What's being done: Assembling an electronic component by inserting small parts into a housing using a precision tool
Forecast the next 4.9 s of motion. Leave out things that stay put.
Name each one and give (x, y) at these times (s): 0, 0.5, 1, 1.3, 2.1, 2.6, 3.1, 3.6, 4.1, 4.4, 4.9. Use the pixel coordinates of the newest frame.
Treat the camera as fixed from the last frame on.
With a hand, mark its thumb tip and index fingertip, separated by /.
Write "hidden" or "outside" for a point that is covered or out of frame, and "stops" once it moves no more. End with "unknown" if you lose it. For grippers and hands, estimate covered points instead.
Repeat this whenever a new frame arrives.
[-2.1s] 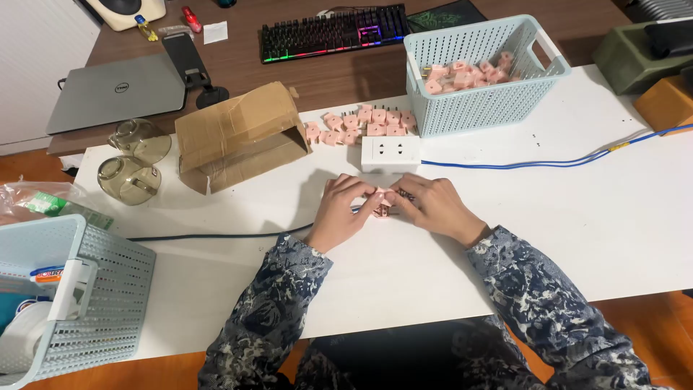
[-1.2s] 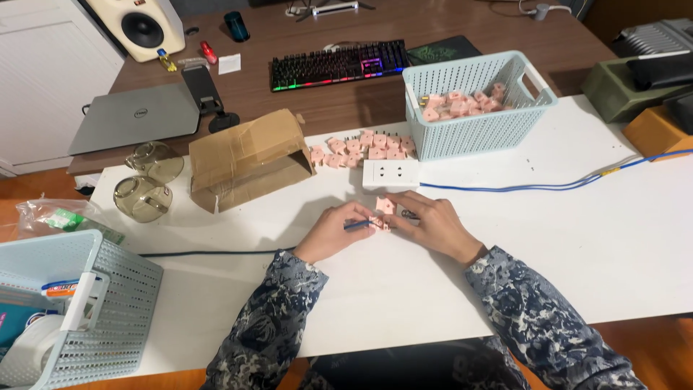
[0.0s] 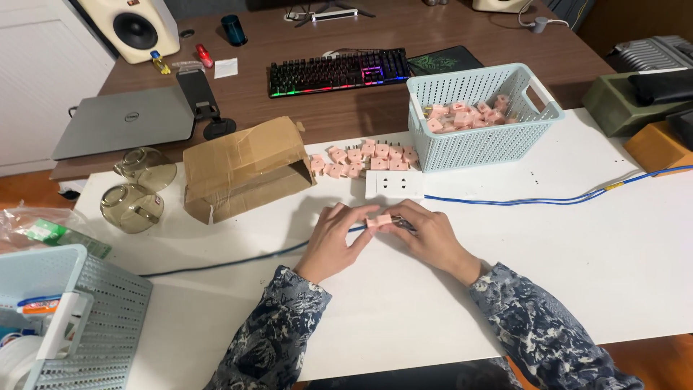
pink plug with dark blue cord: (379, 222) (350, 198) (356, 203) (362, 211) (374, 219) (375, 221) (354, 194) (355, 198) (364, 204) stops
small clear-handled screwdriver: (401, 221) (403, 224) (399, 229) (390, 232) (398, 221) (405, 218) (382, 225) (385, 216) (383, 217) (386, 215) (420, 194)
left hand: (374, 229)/(378, 208) (345, 202)/(345, 185) (353, 206)/(353, 191) (360, 215)/(362, 200) (372, 224)/(376, 210) (375, 227)/(378, 209) (347, 201)/(352, 186) (354, 207)/(349, 196) (366, 214)/(365, 206) (369, 218)/(368, 209) (356, 208)/(361, 202)
right hand: (384, 228)/(385, 215) (374, 233)/(371, 228) (374, 238)/(373, 232) (380, 238)/(375, 230) (380, 224)/(377, 208) (381, 216)/(382, 195) (369, 227)/(372, 219) (379, 216)/(376, 210) (376, 219)/(378, 211) (374, 216)/(379, 210) (405, 197)/(400, 185)

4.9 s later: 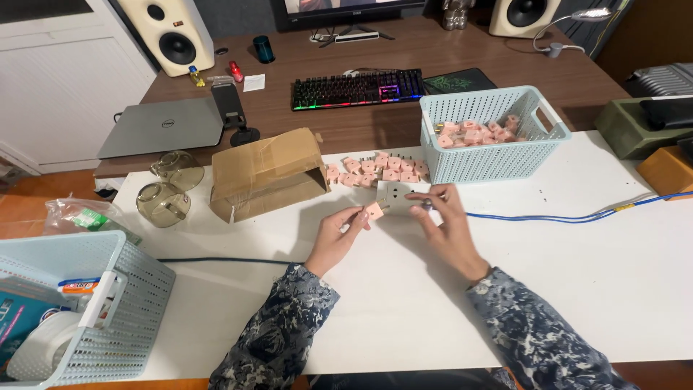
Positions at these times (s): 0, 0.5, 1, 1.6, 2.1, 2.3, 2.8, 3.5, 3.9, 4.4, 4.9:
pink plug with dark blue cord: (374, 211) (359, 199) (364, 201) (362, 203) (368, 203) stops
small clear-handled screwdriver: (427, 205) (418, 215) (404, 223) (392, 218) (401, 221) (396, 217) stops
left hand: (367, 215)/(371, 211) (352, 203)/(357, 201) (358, 206)/(362, 202) (356, 206)/(359, 203) (363, 210)/(361, 201) (366, 215)/(363, 206) stops
right hand: (413, 207)/(408, 196) (409, 222)/(408, 197) (397, 226)/(399, 218) (402, 229)/(401, 224) (393, 224)/(401, 219) (402, 217)/(400, 222) (398, 220)/(396, 219) (393, 227)/(398, 217) (390, 226)/(395, 211) (400, 221)/(397, 221) (402, 218)/(398, 218)

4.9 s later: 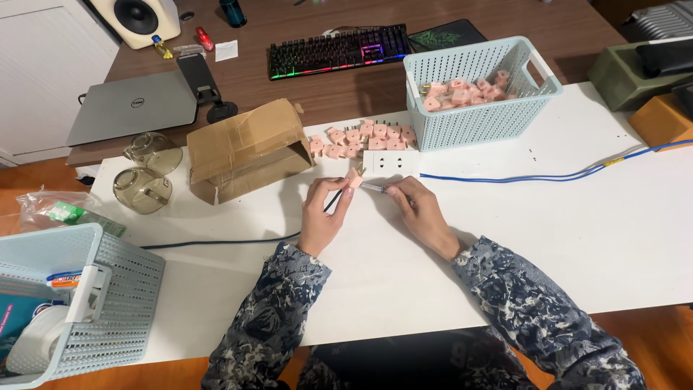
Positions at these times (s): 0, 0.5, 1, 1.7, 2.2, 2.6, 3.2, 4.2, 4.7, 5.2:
pink plug with dark blue cord: (354, 179) (344, 174) (344, 176) (349, 177) (348, 178) (349, 177) (349, 178) (347, 179) (351, 190) (363, 209)
white socket box with blue cable: (391, 165) (391, 165) (391, 165) (391, 165) (391, 165) (391, 165) (391, 165) (391, 165) (384, 214) (381, 217)
left hand: (350, 190)/(346, 182) (338, 180)/(339, 172) (334, 175)/(342, 174) (338, 180)/(344, 179) (344, 183)/(346, 178) (344, 183)/(344, 176) (342, 184)/(343, 176) (336, 185)/(344, 172) (340, 192)/(352, 187) (365, 207)/(368, 209)
right hand: (388, 188)/(384, 189) (382, 195)/(383, 186) (381, 200)/(384, 192) (379, 201)/(381, 194) (386, 193)/(377, 201) (379, 200)/(381, 196) (382, 194)/(380, 191) (382, 183)/(391, 156) (382, 235)/(385, 194) (376, 236)/(378, 194)

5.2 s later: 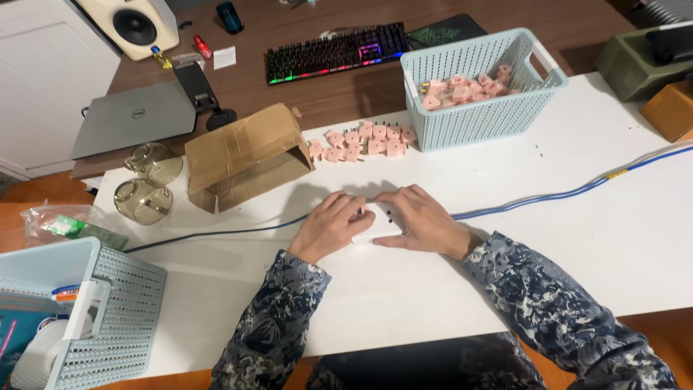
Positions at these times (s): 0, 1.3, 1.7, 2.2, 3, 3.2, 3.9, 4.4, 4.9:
left hand: (363, 213)/(366, 215) (377, 217)/(371, 201) (370, 222)/(363, 201) (368, 221)/(363, 205) (373, 238)/(361, 204) stops
right hand: (376, 242)/(376, 199) (371, 240)/(379, 216) (373, 244)/(371, 209) (374, 243)/(364, 197) (377, 242)/(365, 205) stops

